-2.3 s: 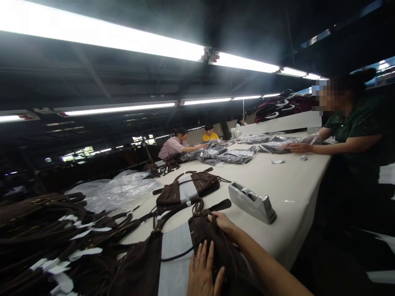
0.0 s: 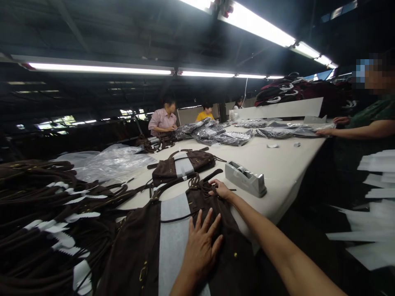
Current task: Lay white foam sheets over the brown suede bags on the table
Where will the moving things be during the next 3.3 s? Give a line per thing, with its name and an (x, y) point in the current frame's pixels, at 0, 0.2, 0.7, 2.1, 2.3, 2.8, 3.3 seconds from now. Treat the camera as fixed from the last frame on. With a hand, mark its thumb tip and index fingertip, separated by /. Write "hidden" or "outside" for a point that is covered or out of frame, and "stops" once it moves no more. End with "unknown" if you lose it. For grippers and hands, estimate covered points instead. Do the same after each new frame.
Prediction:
brown suede bag with white foam strip: (176, 247) (176, 247) (176, 247) (205, 232) (202, 230) (205, 235) (201, 234)
left hand: (220, 235)/(220, 215) (224, 241)/(226, 219) (225, 239)/(225, 219) (225, 222)/(221, 221) (216, 224)/(214, 220) (221, 221)/(218, 218) (230, 216)/(227, 211)
right hand: (208, 193)/(209, 185) (208, 193)/(209, 187) (231, 203)/(230, 202) (261, 236)/(247, 240) (252, 241)/(240, 261) (243, 237)/(246, 241) (260, 240)/(251, 246)

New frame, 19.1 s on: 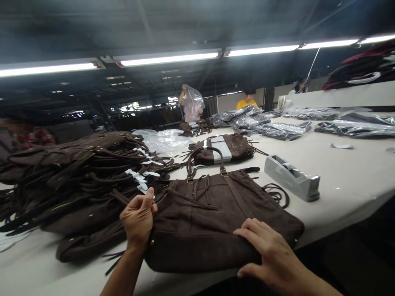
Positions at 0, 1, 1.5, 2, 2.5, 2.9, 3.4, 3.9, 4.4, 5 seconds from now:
brown suede bag: (216, 220) (220, 216) (214, 207) (212, 202) (209, 200) (209, 199) (210, 209) (214, 219) (216, 228) (216, 231)
left hand: (156, 190)/(153, 205) (201, 182)/(199, 178) (198, 179)/(199, 181) (193, 174)/(196, 178) (195, 171)/(199, 172) (202, 174)/(205, 171) (188, 169)/(193, 171) (193, 182)/(194, 182) (189, 290)/(193, 255) (161, 260)/(151, 260)
right hand: (241, 263)/(235, 235) (236, 267)/(241, 268) (200, 180)/(201, 175) (209, 181)/(209, 178) (204, 172)/(207, 176) (204, 177)/(203, 171) (214, 163)/(214, 167) (213, 175)/(214, 172) (251, 271)/(238, 247) (273, 261)/(269, 230)

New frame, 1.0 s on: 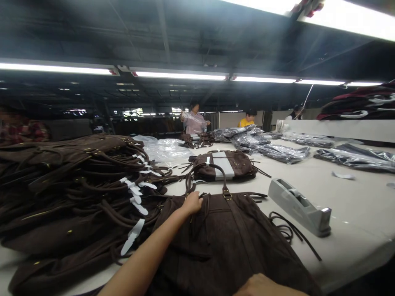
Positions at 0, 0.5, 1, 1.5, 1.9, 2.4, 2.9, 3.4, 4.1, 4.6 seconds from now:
brown suede bag: (222, 247) (215, 232) (212, 226) (210, 224) (211, 222) (210, 235) (215, 249) (220, 265) (221, 268) (214, 266)
left hand: (203, 201)/(200, 196) (199, 196)/(199, 199) (193, 191)/(197, 195) (197, 187)/(200, 189) (205, 192)/(208, 189) (190, 185)/(194, 187) (194, 200)/(194, 201) outside outside (119, 257)/(115, 258)
right hand: outside (201, 198)/(202, 193) (210, 200)/(210, 196) (206, 190)/(209, 194) (206, 195)/(205, 188) (217, 181)/(216, 185) (216, 194)/(217, 190) outside/(246, 294) outside/(283, 273) (302, 254)/(297, 241)

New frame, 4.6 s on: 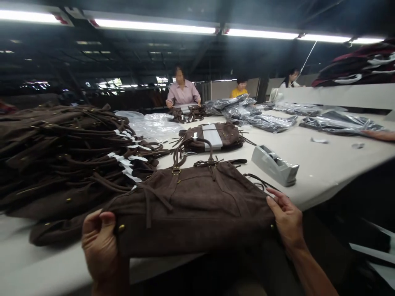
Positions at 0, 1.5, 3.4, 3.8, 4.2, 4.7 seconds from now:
brown suede bag: (196, 210) (196, 187) (193, 181) (193, 177) stops
left hand: (112, 210)/(110, 212) (174, 206)/(170, 189) (154, 205)/(157, 200) (153, 197)/(155, 201) (149, 206)/(157, 197) (169, 203)/(167, 186)
right hand: (266, 196)/(265, 189) (206, 197)/(213, 195) (241, 189)/(223, 186) unknown

